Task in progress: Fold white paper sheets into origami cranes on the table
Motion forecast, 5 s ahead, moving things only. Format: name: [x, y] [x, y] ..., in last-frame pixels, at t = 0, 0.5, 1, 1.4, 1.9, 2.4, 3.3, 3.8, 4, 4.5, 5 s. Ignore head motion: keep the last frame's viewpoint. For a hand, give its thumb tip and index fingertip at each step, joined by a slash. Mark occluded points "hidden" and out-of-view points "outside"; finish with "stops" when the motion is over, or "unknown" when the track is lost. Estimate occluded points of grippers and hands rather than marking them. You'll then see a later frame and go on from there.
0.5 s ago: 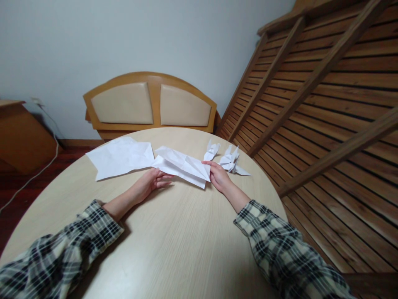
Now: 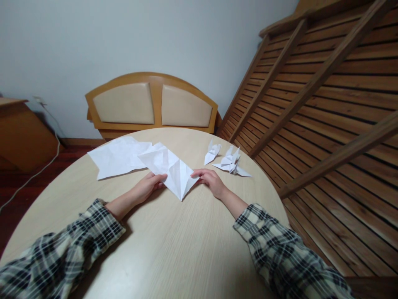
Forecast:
creased white paper sheet: [171, 169] [178, 183] [177, 182] [176, 183] [176, 182] [177, 189] [178, 195] [178, 195] [178, 195] [178, 195] [181, 193]
left hand: [168, 175]/[169, 172] [173, 187]/[176, 184] [176, 186]/[177, 181] [174, 184]/[175, 183] [175, 184]/[176, 183] [175, 188]/[174, 192] [179, 192]/[174, 196] [178, 192]/[174, 196] [178, 192]/[174, 196] [178, 192]/[173, 197] [180, 192]/[178, 197]
right hand: [198, 177]/[193, 176] [189, 179]/[189, 177] [188, 181]/[189, 179] [187, 182]/[190, 181] [187, 181]/[189, 180] [187, 183]/[188, 182] [192, 174]/[189, 181] [195, 170]/[193, 178] [195, 170]/[193, 178] [196, 168]/[195, 176] [201, 166]/[199, 169]

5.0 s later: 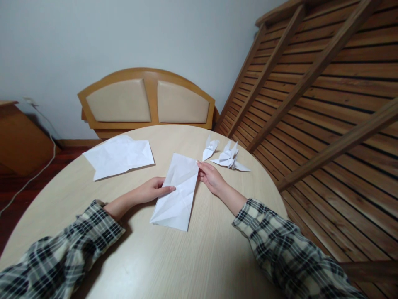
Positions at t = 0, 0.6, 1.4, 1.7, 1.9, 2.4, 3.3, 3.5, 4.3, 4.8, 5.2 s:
creased white paper sheet: [177, 190] [179, 180] [179, 176] [179, 173] [181, 172] [180, 167] [180, 162] [180, 161] [176, 156] [174, 155] [172, 153]
left hand: [176, 190]/[175, 194] [174, 184]/[171, 191] [173, 183]/[173, 187] [173, 181]/[174, 183] [174, 183]/[176, 184] [173, 180]/[175, 180] [174, 183]/[177, 178] [172, 180]/[174, 176] [173, 181]/[173, 176] [173, 180]/[171, 177] [172, 178]/[170, 176]
right hand: [197, 162]/[195, 166] [193, 165]/[193, 170] [192, 166]/[193, 170] [187, 171]/[189, 177] [189, 170]/[191, 175] [187, 171]/[190, 178] [187, 172]/[193, 179] [186, 173]/[188, 178] [185, 176]/[188, 180] stops

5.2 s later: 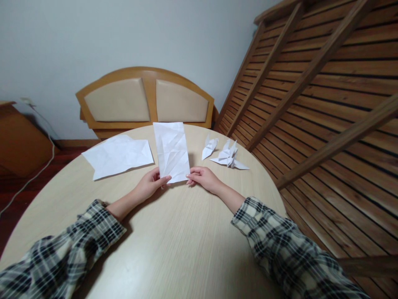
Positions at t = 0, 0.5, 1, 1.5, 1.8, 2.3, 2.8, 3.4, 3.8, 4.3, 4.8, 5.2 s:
creased white paper sheet: [172, 153] [171, 152] [169, 164] [167, 171] [171, 189] [174, 174] [176, 176] stops
left hand: [172, 177]/[170, 176] [173, 179]/[170, 179] [169, 174]/[172, 176] [167, 173]/[169, 171] [172, 188]/[173, 188] [157, 174]/[162, 163] [177, 197]/[180, 183] [178, 196]/[183, 184] [177, 197]/[183, 185] [178, 197]/[183, 185] [178, 198]/[181, 185] [178, 197]/[182, 180]
right hand: [184, 177]/[187, 178] [186, 171]/[188, 175] [184, 177]/[189, 184] [182, 186]/[192, 190] [187, 169]/[188, 178] [190, 175]/[193, 172] [199, 174]/[199, 161] [205, 179]/[195, 178] [203, 183]/[195, 180] [199, 179]/[197, 179] [193, 172]/[197, 172] [186, 170]/[189, 169]

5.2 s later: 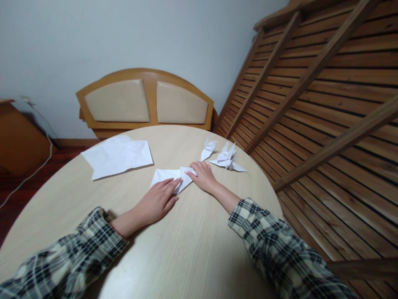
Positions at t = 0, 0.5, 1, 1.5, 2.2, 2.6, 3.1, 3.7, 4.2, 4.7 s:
left hand: [177, 198]/[181, 181] [176, 197]/[184, 187] [177, 196]/[184, 185] [176, 194]/[183, 187] [175, 194]/[184, 188] [174, 194]/[183, 188] [173, 194]/[182, 188] [172, 194]/[181, 188] [173, 194]/[180, 187] [171, 192]/[176, 188]
right hand: [186, 171]/[189, 170] [185, 173]/[186, 170] [184, 173]/[185, 170] [186, 170]/[184, 170] [180, 177]/[181, 165] [186, 174]/[190, 162] [194, 168]/[196, 161] [198, 166]/[195, 165] [192, 169]/[196, 174] [185, 176]/[193, 184]

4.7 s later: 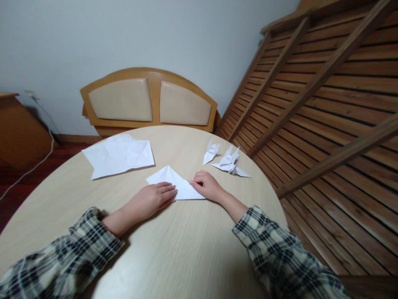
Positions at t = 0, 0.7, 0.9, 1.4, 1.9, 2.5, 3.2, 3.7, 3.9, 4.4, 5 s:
creased white paper sheet: [175, 184] [175, 170] [172, 170] [178, 176] [181, 182] [181, 185] stops
left hand: [174, 199]/[179, 194] [167, 181]/[168, 184] [163, 175]/[163, 176] [168, 179]/[166, 182] [167, 183]/[161, 192] [169, 191]/[171, 181] [169, 190]/[171, 181] [173, 196]/[175, 187] [174, 199]/[177, 188] [173, 197]/[176, 189] [171, 194]/[177, 182]
right hand: [188, 181]/[196, 190] [198, 179]/[190, 168] [196, 173]/[191, 170] [193, 174]/[197, 173] [194, 176]/[197, 174] [200, 182]/[191, 176] [196, 192]/[191, 188] [196, 195]/[192, 192] [194, 193]/[192, 192] [190, 186]/[192, 186] [189, 182]/[195, 180]

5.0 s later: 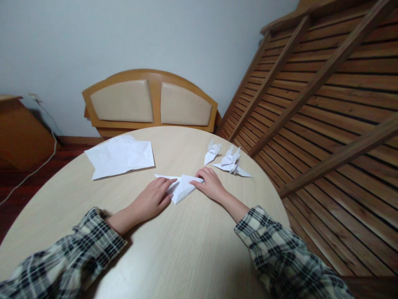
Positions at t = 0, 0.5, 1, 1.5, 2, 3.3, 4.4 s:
left hand: [172, 194]/[178, 182] [170, 196]/[184, 189] [171, 196]/[183, 191] [173, 198]/[183, 191] [171, 197]/[181, 189] stops
right hand: [189, 182]/[195, 180] [190, 181]/[194, 180] [189, 184]/[194, 180] [188, 185]/[194, 180] [189, 188]/[185, 185] [179, 217]/[178, 195] [187, 201]/[188, 184]

